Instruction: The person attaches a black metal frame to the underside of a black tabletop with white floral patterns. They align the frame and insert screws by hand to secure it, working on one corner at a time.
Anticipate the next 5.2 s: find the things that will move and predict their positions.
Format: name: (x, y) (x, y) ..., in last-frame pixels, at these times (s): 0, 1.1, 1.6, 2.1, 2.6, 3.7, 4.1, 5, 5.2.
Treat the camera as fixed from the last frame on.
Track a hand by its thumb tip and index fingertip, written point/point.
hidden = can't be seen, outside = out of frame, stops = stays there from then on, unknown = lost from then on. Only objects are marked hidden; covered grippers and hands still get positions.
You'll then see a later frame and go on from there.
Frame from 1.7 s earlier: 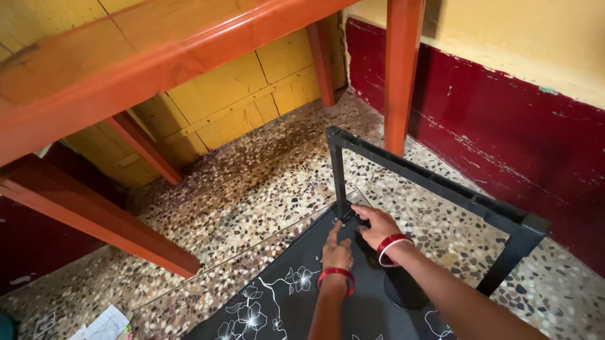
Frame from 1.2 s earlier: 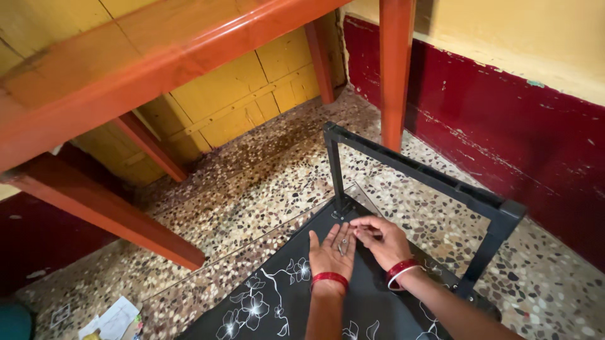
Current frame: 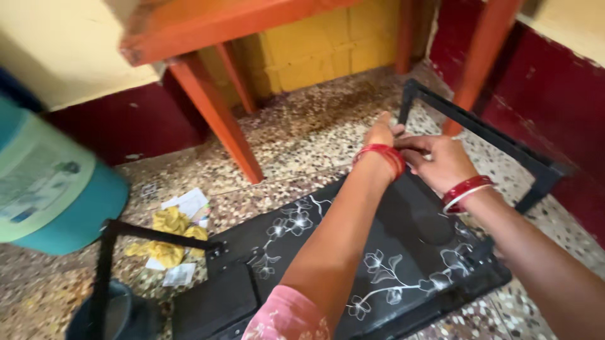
black U-shaped leg frame: (480, 127) (480, 127) (480, 127) (480, 127) (480, 127) (463, 130) (470, 123) (461, 134) (461, 133)
small metal screw: (398, 141) (408, 35) (399, 52) (428, 107) (416, 173) (401, 166) (401, 164) stops
left hand: (385, 111)/(405, 124) (417, 36)/(431, 19) (397, 66)/(406, 50) (387, 117)/(386, 120) (391, 155)/(386, 155) (402, 139)/(391, 148) stops
right hand: (404, 154)/(398, 145) (417, 32)/(409, 26) (404, 51)/(396, 47) (429, 107)/(424, 117) (418, 178)/(414, 177) (406, 168)/(402, 167) (403, 166)/(401, 167) (405, 161)/(404, 164) (405, 159)/(405, 162)

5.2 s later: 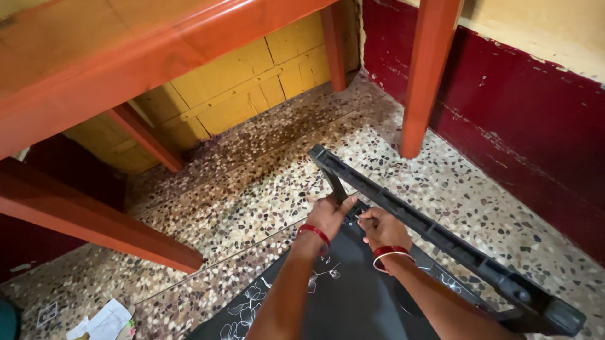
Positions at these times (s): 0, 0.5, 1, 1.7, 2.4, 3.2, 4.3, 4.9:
black U-shaped leg frame: (430, 231) (433, 229) (453, 195) (441, 217) (446, 215) (451, 205) (417, 183) (436, 225)
left hand: (354, 198)/(346, 203) (353, 196)/(345, 196) (358, 193)/(346, 198) (347, 219)/(342, 207) (354, 220)/(345, 205) (357, 194)/(341, 204) (352, 189)/(337, 200) (354, 188)/(341, 192)
right hand: (361, 217)/(361, 218) (358, 220)/(360, 226) (361, 221)/(359, 224) (362, 220)/(363, 220) (365, 216)/(362, 220) (359, 223)/(356, 219) (367, 222)/(364, 217) (359, 244)/(355, 245)

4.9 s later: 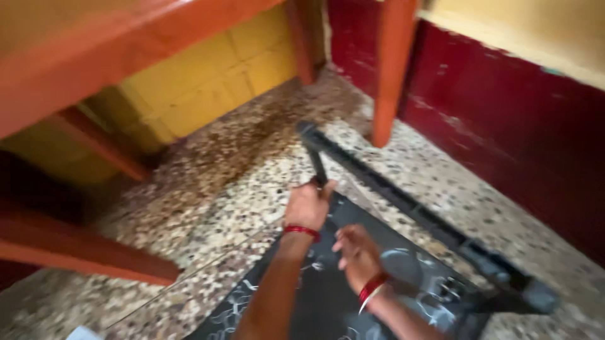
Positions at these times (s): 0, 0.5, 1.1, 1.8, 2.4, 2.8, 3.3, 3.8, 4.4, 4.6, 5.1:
black U-shaped leg frame: (416, 210) (421, 187) (427, 158) (387, 162) (385, 155) (384, 172) (421, 116) (427, 121) (399, 142) (393, 148) (392, 165)
left hand: (335, 182)/(323, 187) (333, 192)/(318, 198) (323, 196)/(307, 200) (308, 166)/(285, 187) (292, 172)/(287, 189) (302, 232)/(295, 238) (309, 195)/(314, 196) (331, 187)/(335, 181) (331, 192)/(324, 189) (334, 192)/(327, 190) (334, 188)/(326, 189)
right hand: (344, 236)/(341, 238) outside/(450, 327) (486, 307)/(462, 293) (483, 263)/(471, 290) (470, 258)/(454, 285) (464, 275)/(450, 282) (467, 280)/(458, 264) (466, 273)/(473, 264) (463, 273)/(470, 265) (454, 277)/(458, 270) (463, 281)/(464, 267)

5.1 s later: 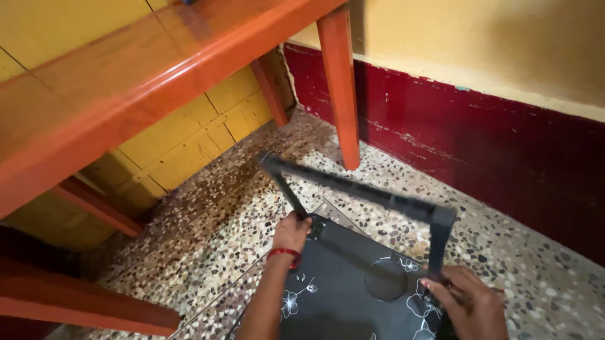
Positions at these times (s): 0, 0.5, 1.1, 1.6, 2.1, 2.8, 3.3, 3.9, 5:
black U-shaped leg frame: (354, 189) (364, 167) (367, 192) (362, 191) (375, 187) (374, 196) (376, 236) (381, 217) (387, 226)
right hand: (431, 284)/(431, 271) (430, 279)/(432, 263) (429, 280)/(435, 267) (422, 301)/(431, 293) (346, 272)/(330, 270) (356, 250)/(349, 247) (325, 232)/(324, 231) (320, 235)/(322, 234) (326, 232)/(324, 230)

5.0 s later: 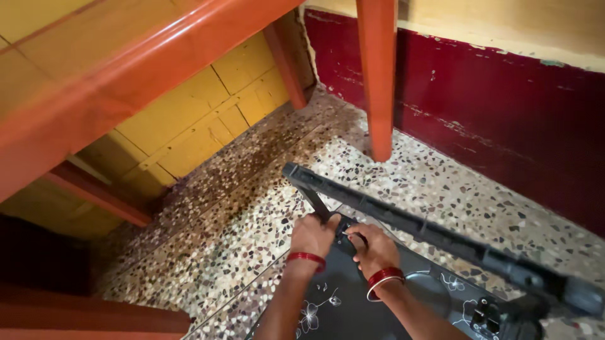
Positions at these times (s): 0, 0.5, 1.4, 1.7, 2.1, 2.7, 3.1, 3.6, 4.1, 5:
black U-shaped leg frame: (425, 231) (427, 226) (415, 239) (430, 229) (429, 224) (435, 201) (421, 173) (420, 176) (425, 185) (426, 196)
left hand: (338, 216)/(324, 226) (339, 217)/(329, 229) (336, 217)/(326, 228) (339, 217)/(325, 231) (340, 213)/(327, 224) (346, 211)/(334, 216) (344, 210)/(333, 214) (352, 200)/(348, 206) (356, 200)/(354, 209) (350, 224)/(338, 218)

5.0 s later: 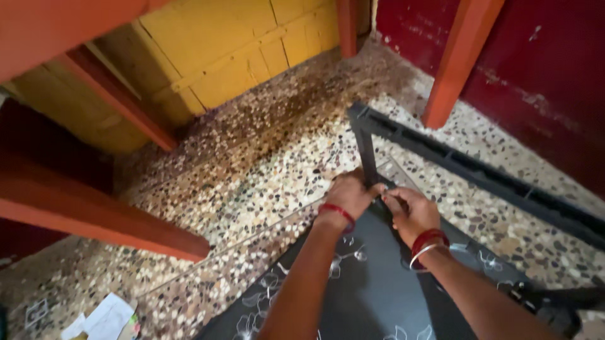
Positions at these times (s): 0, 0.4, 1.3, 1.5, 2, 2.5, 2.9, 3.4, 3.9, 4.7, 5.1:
black U-shaped leg frame: (477, 173) (482, 168) (464, 230) (486, 204) (522, 197) (492, 198) (492, 203) (495, 199) (479, 208) (468, 220) (513, 154)
small metal screw: (384, 192) (384, 195) (383, 201) (384, 200) (384, 201) (384, 201) (386, 201) (386, 199) (383, 199) (391, 203) (390, 188)
left hand: (384, 187)/(370, 179) (384, 186)/(367, 182) (380, 182)/(359, 182) (383, 178)/(362, 178) (387, 174)/(365, 175) (383, 174)/(365, 175) (383, 175)/(360, 177) (382, 176)/(367, 178) (378, 188)/(364, 190) (384, 183)/(365, 190) (384, 187)/(367, 186)
right hand: (386, 198)/(386, 197) (387, 198)/(386, 197) (389, 203)/(385, 201) (392, 204)/(389, 199) (390, 203)/(386, 199) (390, 205)/(387, 199) (390, 203)/(388, 201) (390, 200)/(388, 200) (388, 205)/(388, 204) (397, 205)/(393, 202) (397, 192)/(393, 189)

